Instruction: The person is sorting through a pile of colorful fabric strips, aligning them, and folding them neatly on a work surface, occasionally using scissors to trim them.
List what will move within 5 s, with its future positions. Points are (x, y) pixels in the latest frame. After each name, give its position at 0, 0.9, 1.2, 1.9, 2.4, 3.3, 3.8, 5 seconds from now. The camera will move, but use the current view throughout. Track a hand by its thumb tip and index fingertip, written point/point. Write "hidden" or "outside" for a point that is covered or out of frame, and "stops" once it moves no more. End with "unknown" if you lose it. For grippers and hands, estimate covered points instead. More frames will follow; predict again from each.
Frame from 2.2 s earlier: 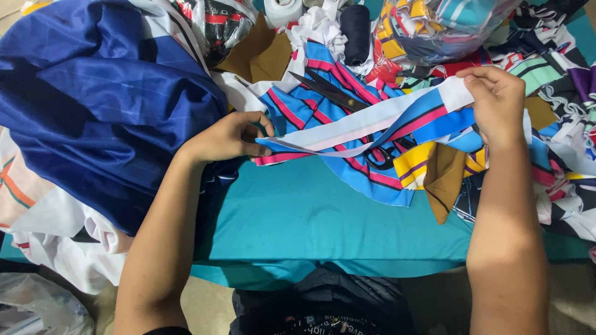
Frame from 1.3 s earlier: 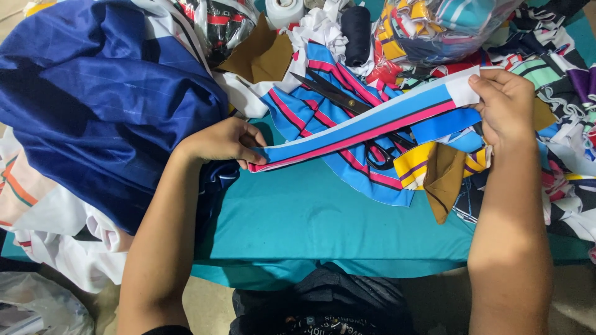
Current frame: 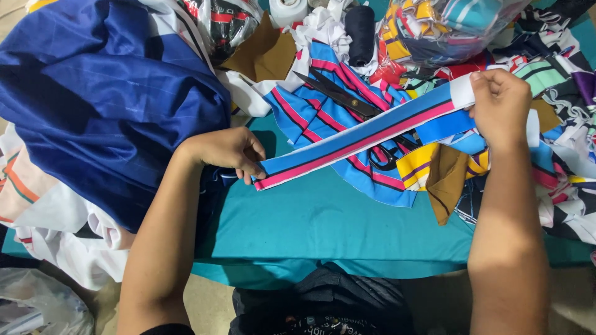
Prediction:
blue and pink striped fabric strip with white end: (367, 135) (371, 138) (378, 143) (401, 152) (368, 173) (389, 181) (384, 178) (381, 173)
left hand: (264, 178)/(259, 178) (262, 194)/(259, 196) (280, 191)/(258, 191) (340, 213)/(322, 205) (241, 225)/(247, 213) (272, 209)/(259, 208) (267, 207)/(267, 183) (328, 224)/(336, 211)
right hand: (475, 74)/(470, 82) (485, 69)/(479, 78) (476, 74)/(474, 80) (480, 70)/(476, 79) (503, 82)/(502, 87) (528, 148)/(521, 151) (517, 147)/(513, 152) (497, 130)/(496, 131)

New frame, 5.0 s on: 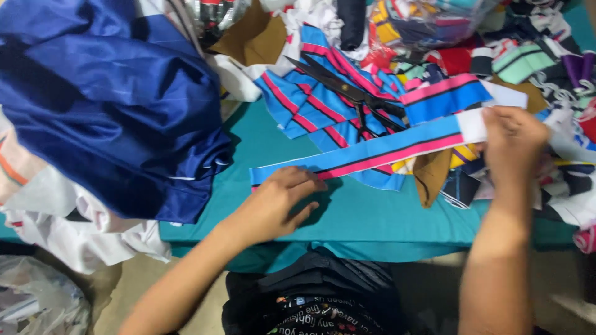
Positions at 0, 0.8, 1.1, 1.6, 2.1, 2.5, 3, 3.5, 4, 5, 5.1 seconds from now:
blue and pink striped fabric strip with white end: (371, 154) (379, 150) (342, 159) (329, 161) (302, 170) (314, 169) (312, 168) (317, 165) (342, 164) (297, 180) (298, 185)
left hand: (316, 204)/(325, 191) (286, 181)/(298, 170) (254, 182)/(257, 156) (237, 171)/(251, 156) (263, 190)/(262, 183) (257, 182)/(257, 181) (258, 184)/(265, 167) (269, 182)/(260, 175) (306, 203)/(308, 184) (270, 190)/(280, 185) (273, 195)/(285, 192)
right hand: (486, 112)/(486, 113) (490, 108)/(490, 114) (374, 117)/(376, 114) (265, 165)/(266, 165) (328, 141)/(327, 132) (360, 156)/(364, 161) (353, 156)/(355, 156) (356, 148)/(359, 146) (378, 139)/(377, 137) (295, 187)/(289, 185) (307, 178)/(304, 174)

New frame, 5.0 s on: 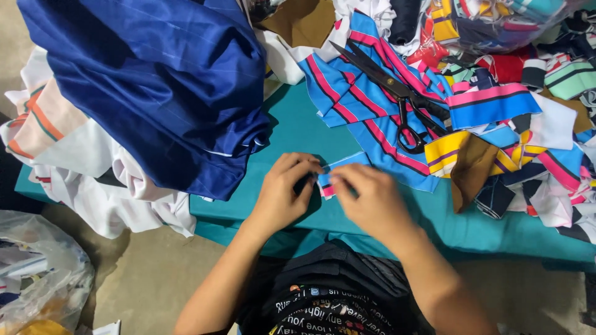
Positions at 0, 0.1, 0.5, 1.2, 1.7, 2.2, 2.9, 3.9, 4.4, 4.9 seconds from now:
blue and pink striped fabric strip with white end: (339, 172) (339, 176) (341, 176) (364, 165) (358, 130) (362, 124) (361, 122) (355, 117) (369, 122) (360, 119)
left hand: (310, 178)/(321, 174) (311, 184)/(325, 182) (315, 190)/(325, 190) (342, 174)/(353, 170) (344, 140)/(356, 130) (343, 124)/(348, 118) (345, 124)/(350, 107) (350, 120)/(356, 103) (358, 127)/(370, 111) (363, 121)/(371, 106)
right hand: (337, 179)/(331, 176) (349, 171)/(346, 167) (360, 165)/(365, 162) (373, 160)/(368, 147) (349, 137)/(361, 129) (362, 131)/(371, 120) (371, 112)/(387, 109) (347, 128)/(357, 133) (365, 127)/(362, 94) (361, 122)/(360, 116)

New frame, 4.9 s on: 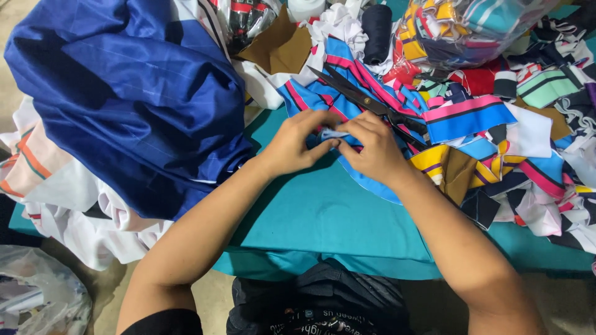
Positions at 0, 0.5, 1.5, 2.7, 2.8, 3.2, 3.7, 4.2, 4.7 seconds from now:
blue and pink striped fabric strip with white end: (333, 137) (337, 136) (336, 134) (339, 148) stops
left hand: (335, 139)/(340, 124) (327, 138)/(327, 122) (320, 128)/(323, 122) (333, 167)/(324, 161) (333, 157)/(323, 155) (327, 149)/(323, 137) (331, 157)/(334, 148) (331, 155)/(334, 147) (322, 150)/(324, 147)
right hand: (337, 139)/(335, 134) (337, 141)/(339, 136) (348, 139)/(347, 131) (349, 135)/(349, 126) (349, 136)/(348, 128) (347, 136)/(346, 127) (352, 132)/(350, 126) (342, 145)/(340, 142) (344, 145)/(343, 142)

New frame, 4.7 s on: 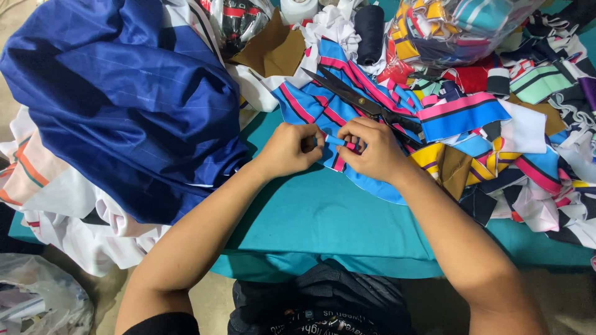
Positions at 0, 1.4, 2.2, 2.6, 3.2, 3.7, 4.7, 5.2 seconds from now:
blue and pink striped fabric strip with white end: (335, 149) (320, 135) (332, 137) (335, 142) (336, 141) (340, 138) (334, 142) (334, 137)
left hand: (319, 150)/(321, 147) (327, 144)/(326, 136) (326, 147)/(326, 123) (329, 149)/(332, 135) (331, 153)/(338, 125) (326, 152)/(325, 132) (321, 142)/(324, 134) (325, 139)/(329, 132)
right hand: (340, 145)/(339, 142) (338, 137)/(338, 130) (335, 146)/(336, 128) (340, 148)/(338, 136) (339, 148)/(338, 136) (336, 143)/(338, 136) (333, 147)/(333, 140) (331, 142)/(331, 135)

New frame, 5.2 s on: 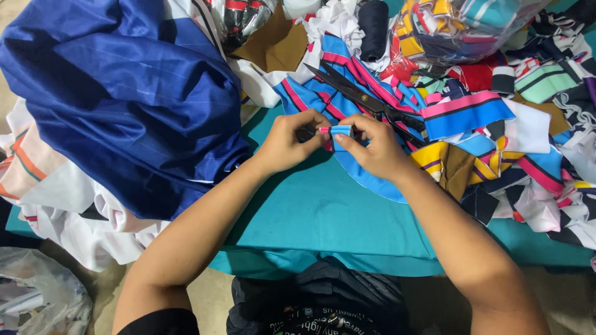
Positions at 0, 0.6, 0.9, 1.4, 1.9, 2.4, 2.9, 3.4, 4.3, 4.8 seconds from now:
blue and pink striped fabric strip with white end: (336, 133) (335, 142) (334, 143) (331, 137) (334, 136) (332, 136) (332, 138) (334, 135) (357, 123) (451, 80)
left hand: (328, 136)/(332, 129) (330, 137)/(330, 131) (329, 135)/(329, 129) (325, 140)/(328, 129) (326, 138)/(331, 129) (322, 136)/(329, 126) (324, 137)/(326, 131) (328, 142)/(330, 129) (362, 129)/(358, 116) (351, 111)/(346, 120)
right hand: (334, 139)/(333, 131) (337, 134)/(331, 139) (336, 135)/(329, 136) (334, 141)/(325, 128) (339, 140)/(331, 125) (345, 136)/(332, 124) (344, 139)/(329, 132) (338, 143)/(338, 128) (359, 132)/(355, 115) (424, 90)/(450, 85)

